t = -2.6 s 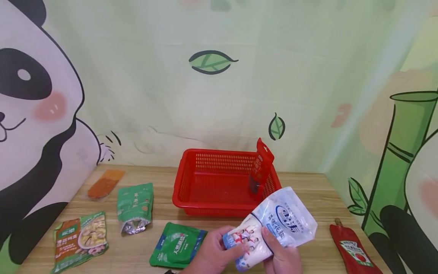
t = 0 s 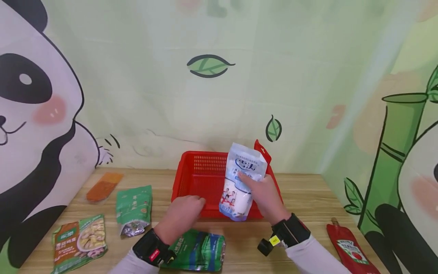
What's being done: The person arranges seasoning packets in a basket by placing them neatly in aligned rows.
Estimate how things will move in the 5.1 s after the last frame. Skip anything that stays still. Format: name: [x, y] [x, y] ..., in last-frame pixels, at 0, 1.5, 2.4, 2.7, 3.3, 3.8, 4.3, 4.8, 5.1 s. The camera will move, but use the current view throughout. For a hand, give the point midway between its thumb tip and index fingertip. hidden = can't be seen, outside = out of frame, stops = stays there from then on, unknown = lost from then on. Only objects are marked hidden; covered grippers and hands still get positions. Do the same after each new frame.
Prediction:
white and blue salt pouch: [241, 183] [230, 172] [236, 174] [237, 174] stops
right hand: [236, 169] [226, 158] [233, 161] [234, 163] [235, 166] [233, 172] [232, 179] stops

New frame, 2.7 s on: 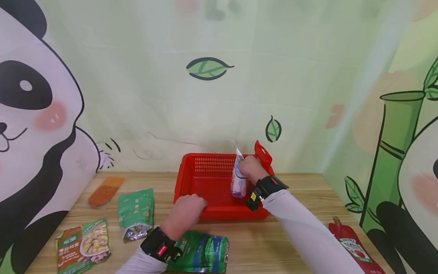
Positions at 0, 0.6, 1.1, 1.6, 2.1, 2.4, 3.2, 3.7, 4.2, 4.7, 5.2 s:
right hand: [235, 164] [236, 167] [234, 173] [233, 180] [234, 180] [233, 180] [235, 179] [235, 180] [235, 181] [241, 186] [241, 204]

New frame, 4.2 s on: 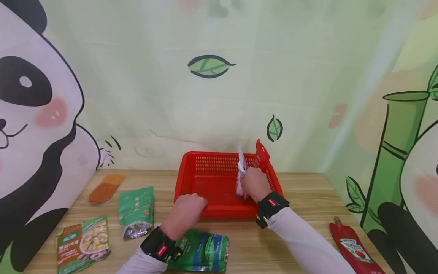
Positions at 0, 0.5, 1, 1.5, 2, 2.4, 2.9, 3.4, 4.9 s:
left hand: [203, 207] [203, 207] [203, 206] [202, 207] [203, 207] [202, 207] [196, 219] [165, 232] [167, 232]
right hand: [236, 180] [242, 185] [242, 204] [244, 209] stops

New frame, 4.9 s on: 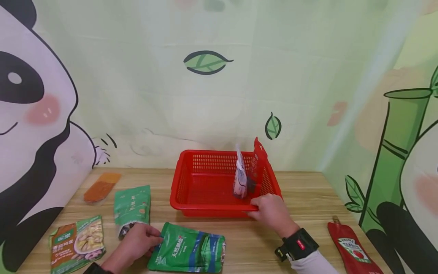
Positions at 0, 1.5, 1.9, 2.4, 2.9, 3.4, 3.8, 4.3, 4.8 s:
dark green salt pouch with blue stripe: [189, 249] [188, 247] [184, 242] [181, 234] [187, 223] [201, 218] [205, 214] [205, 215] [211, 208]
left hand: [164, 231] [177, 233] [175, 225] [181, 215] [191, 207] [204, 203] [208, 201] [207, 201] [206, 179]
right hand: [244, 206] [243, 206] [243, 205] [242, 204] [236, 203] [211, 206] [201, 214] [200, 213] [205, 207]

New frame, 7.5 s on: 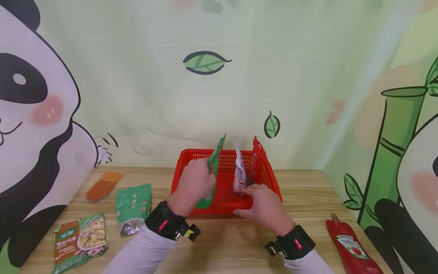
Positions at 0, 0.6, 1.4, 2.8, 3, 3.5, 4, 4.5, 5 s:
dark green salt pouch with blue stripe: [212, 174] [217, 163] [222, 170] [229, 168] [229, 168] [230, 168] [230, 164] stops
left hand: [212, 173] [217, 159] [221, 162] [229, 167] [229, 167] [230, 167] [232, 173] [234, 180] [236, 180]
right hand: [233, 197] [243, 205] stops

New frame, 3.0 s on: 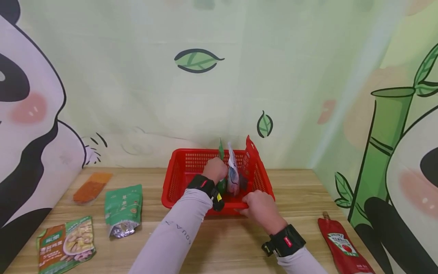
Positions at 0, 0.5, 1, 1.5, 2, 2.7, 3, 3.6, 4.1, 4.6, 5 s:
left hand: [222, 167] [224, 167] [225, 172] [228, 180] [229, 180] [225, 177] [217, 173] [171, 187] [115, 212] [126, 211] [128, 210]

